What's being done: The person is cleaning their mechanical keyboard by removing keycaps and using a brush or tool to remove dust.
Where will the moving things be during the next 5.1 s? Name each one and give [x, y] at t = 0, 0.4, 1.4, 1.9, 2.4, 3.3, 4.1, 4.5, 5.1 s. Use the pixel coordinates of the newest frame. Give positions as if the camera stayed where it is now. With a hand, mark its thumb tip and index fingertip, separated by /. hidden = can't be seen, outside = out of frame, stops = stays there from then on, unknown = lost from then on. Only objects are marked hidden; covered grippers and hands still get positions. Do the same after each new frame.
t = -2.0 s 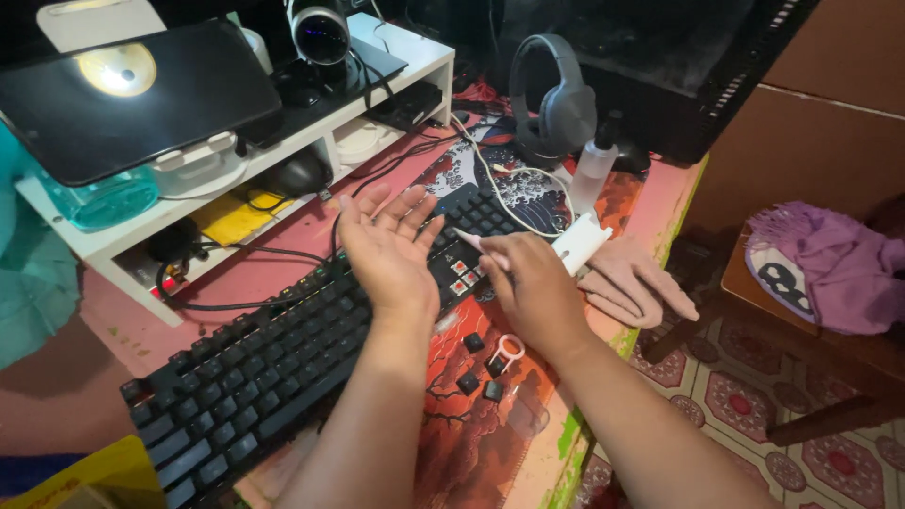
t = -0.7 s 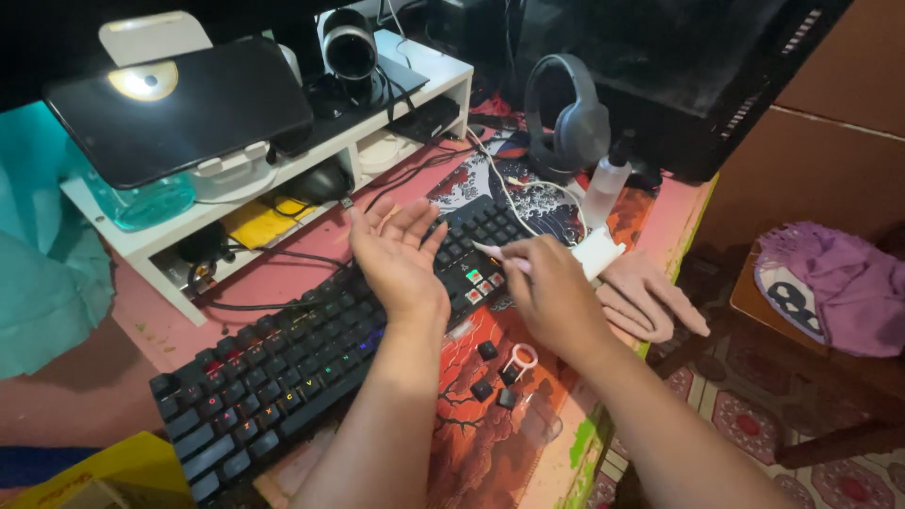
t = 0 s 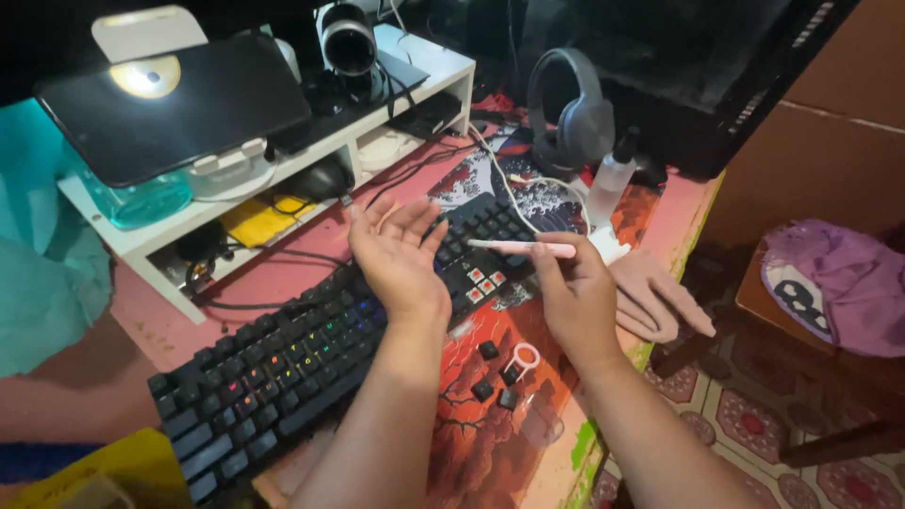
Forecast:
small pink pen-shaped brush: [522, 247] [496, 275] [480, 281] [455, 280] [439, 265] [458, 182] [479, 187] [486, 185] [491, 186]
left hand: [353, 214]/[389, 200] [347, 214]/[387, 202] [302, 226]/[343, 214] [305, 227]/[346, 212] [305, 226]/[347, 207] [308, 229]/[344, 210] [457, 201]/[437, 180] [454, 196]/[447, 191] [442, 197]/[445, 197]
right hand: [539, 250]/[539, 242] [507, 278]/[512, 265] [486, 288]/[491, 277] [456, 300]/[459, 281] [437, 288]/[437, 261] [471, 177]/[476, 164] [519, 171]/[500, 170] [522, 171]/[505, 170] [527, 170]/[509, 168]

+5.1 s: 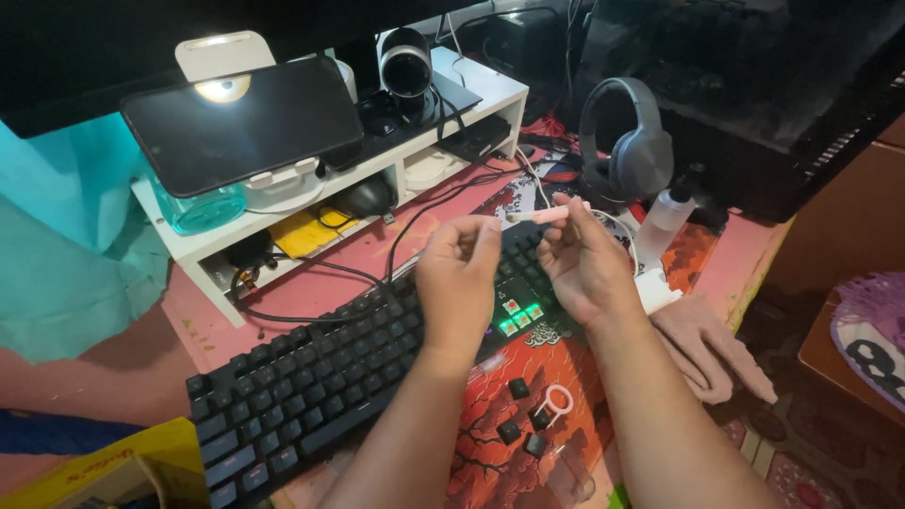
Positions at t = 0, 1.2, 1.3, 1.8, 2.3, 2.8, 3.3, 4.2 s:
small pink pen-shaped brush: [540, 215] [548, 210] [548, 211] [584, 199] [548, 225] [527, 239] [551, 248] [570, 227]
left hand: [489, 224]/[492, 225] [469, 222]/[478, 228] [467, 221]/[483, 236] [610, 335]/[610, 325] [542, 328]/[467, 225] [527, 347]/[479, 229] [528, 345]/[476, 228] [535, 260]/[528, 259]
right hand: [581, 202]/[561, 198] [590, 198]/[573, 197] [592, 199]/[574, 196] [625, 192]/[602, 184] [562, 219]/[562, 201] [534, 244]/[527, 227] [555, 240]/[545, 236] [566, 233]/[587, 204]

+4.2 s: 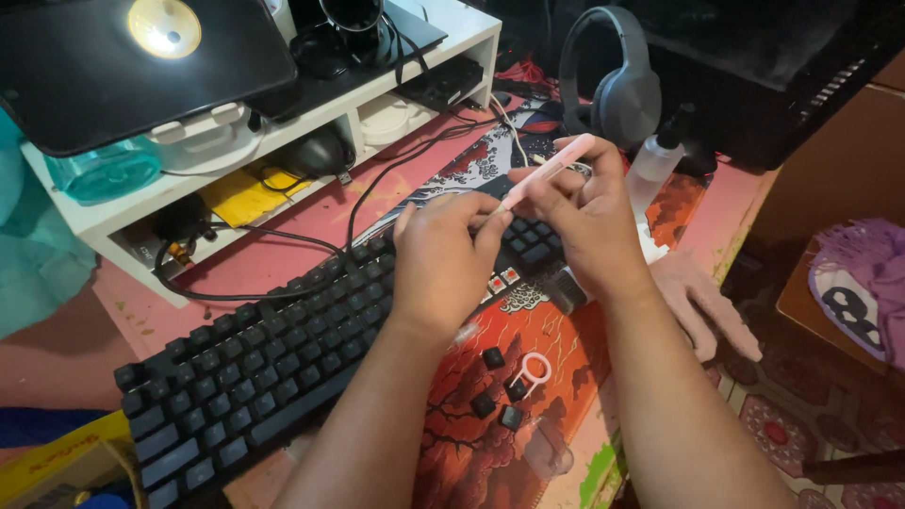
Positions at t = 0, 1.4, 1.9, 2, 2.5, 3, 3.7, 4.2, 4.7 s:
small pink pen-shaped brush: [542, 175] [517, 212] [549, 239] [550, 238] [709, 197] [689, 268] [472, 263] [463, 262] [464, 253]
pale pink cloth: [703, 307] [703, 307] [703, 307] [703, 307] [703, 307] [585, 266] [482, 230] stops
left hand: [503, 215]/[495, 214] [503, 310]/[455, 188] [506, 310]/[456, 186] [506, 312]/[456, 187] [503, 309]/[455, 188] [475, 334]/[438, 194] [470, 333]/[436, 197] [463, 332]/[435, 198] [462, 328]/[438, 199]
right hand: [537, 182]/[561, 149] [500, 225]/[507, 212] [525, 243]/[544, 243] [527, 241]/[543, 244] [698, 180]/[679, 181] [676, 295]/[697, 274] [486, 280]/[471, 256] [466, 282]/[459, 259] [471, 274]/[460, 249]

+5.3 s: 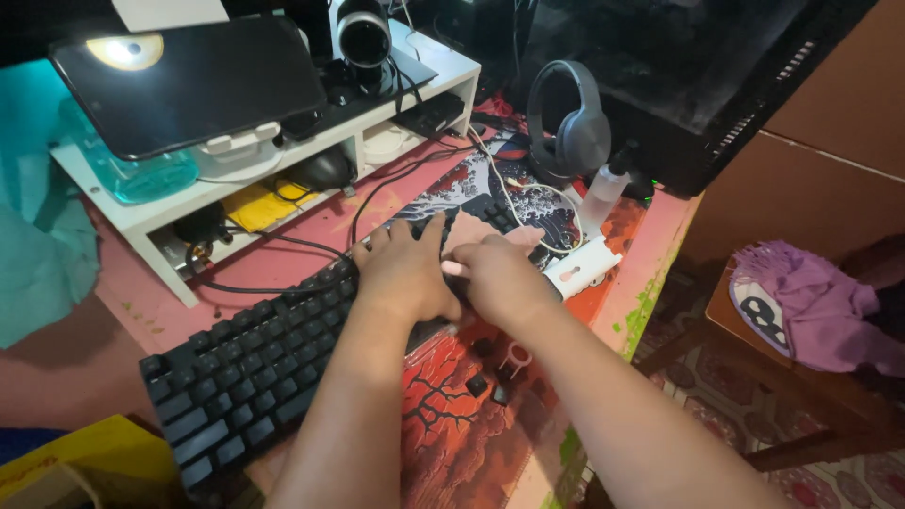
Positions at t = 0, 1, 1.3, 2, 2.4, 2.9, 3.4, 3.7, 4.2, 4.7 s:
small pink pen-shaped brush: [454, 267] [468, 289] [455, 288] [612, 235] [649, 222] [628, 227] [520, 312] [470, 359] [545, 248] [489, 186]
pale pink cloth: [481, 235] [481, 243] [479, 246] [601, 251] stops
black mechanical keyboard: [341, 317] [341, 317] [341, 317] [341, 317] [341, 317] [341, 317] [341, 317] [370, 318] [368, 307] [368, 307]
left hand: [454, 322]/[435, 214] [465, 324]/[437, 212] [457, 320]/[437, 211] [488, 292]/[445, 201] [540, 291]/[525, 221] [611, 342]/[574, 337] outside/[654, 489] [241, 410]/[202, 399] [657, 478]/[641, 461] [635, 397]/[609, 384]
right hand: [461, 282]/[448, 261] [474, 288]/[456, 265] [467, 303]/[453, 277] [611, 236]/[611, 216] [670, 208]/[647, 221] [621, 225]/[613, 230] [516, 322]/[515, 302] [470, 366]/[469, 346] [555, 242]/[556, 236] [492, 191]/[510, 159]

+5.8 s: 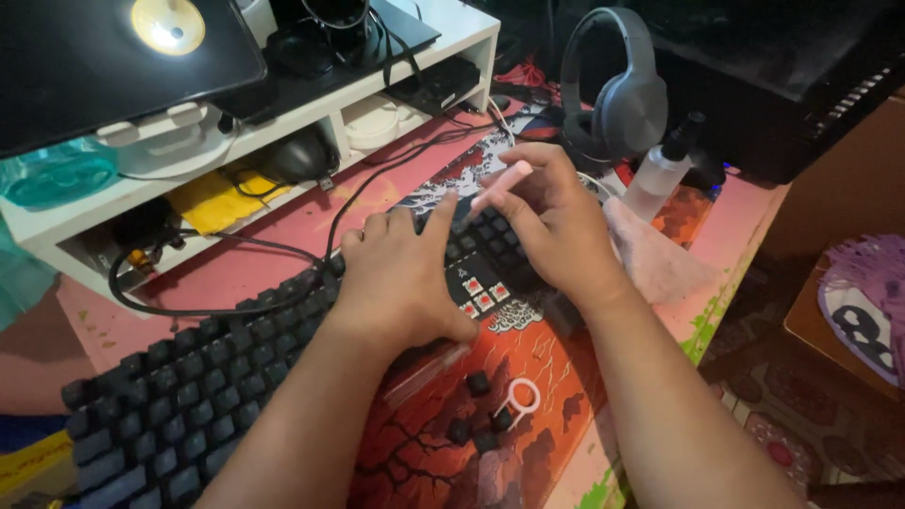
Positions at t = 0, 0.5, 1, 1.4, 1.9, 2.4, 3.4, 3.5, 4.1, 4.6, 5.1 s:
small pink pen-shaped brush: [498, 189] [494, 199] [498, 194] [522, 178] [485, 199] [496, 193] [415, 194] [434, 188] [442, 190] [427, 206] [407, 210]
left hand: [468, 338]/[446, 193] [468, 336]/[444, 193] [468, 337]/[453, 209] [468, 336]/[447, 204] [470, 339]/[434, 186] [437, 363]/[409, 203] [450, 349]/[387, 182] [448, 354]/[363, 187] [447, 357]/[371, 211] [450, 354]/[380, 224] [448, 348]/[399, 192]
right hand: [494, 198]/[505, 155] [494, 207]/[496, 159] [495, 198]/[514, 168] [522, 166]/[561, 154] [472, 210]/[479, 175] [484, 195]/[496, 180] [390, 198]/[425, 191] [408, 186]/[442, 185] [416, 190]/[450, 196] [405, 202]/[428, 200] [390, 226]/[402, 202]

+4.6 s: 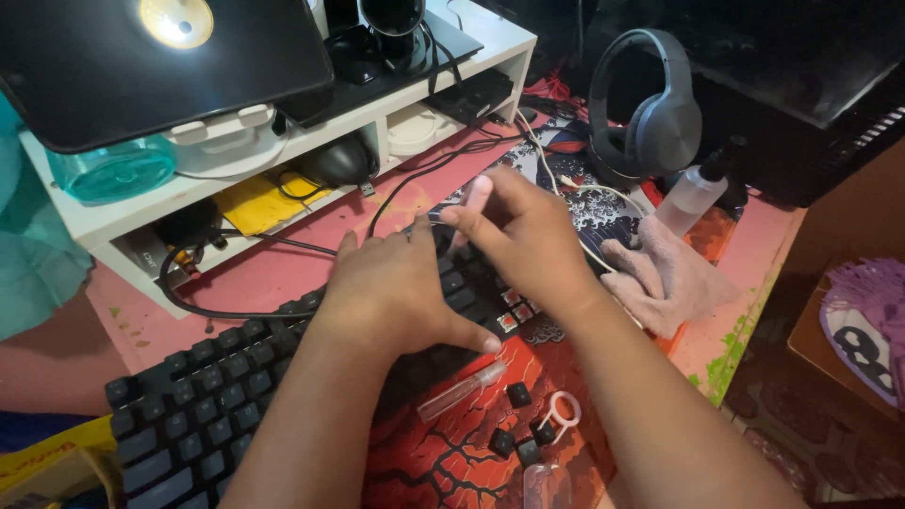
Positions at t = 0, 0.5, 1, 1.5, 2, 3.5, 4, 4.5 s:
small pink pen-shaped brush: [470, 215] [450, 218] [466, 211] [473, 206] [551, 185] [367, 250] [539, 248] [223, 410]
black mechanical keyboard: [355, 351] [355, 351] [355, 351] [355, 351] [355, 351] [388, 349] [387, 334] [430, 304]
left hand: [489, 362]/[416, 231] [484, 356]/[437, 200] [484, 365]/[423, 232] [486, 366]/[410, 222] [485, 380]/[420, 233] [107, 439]/[166, 408] [44, 420]/[81, 379] [68, 357]/[123, 325]
right hand: [449, 211]/[470, 209] [433, 233]/[445, 210] [450, 220]/[463, 210] [461, 215]/[470, 202] [563, 165]/[555, 160] [384, 240]/[396, 212] [582, 251]/[596, 227] [259, 415]/[267, 376]

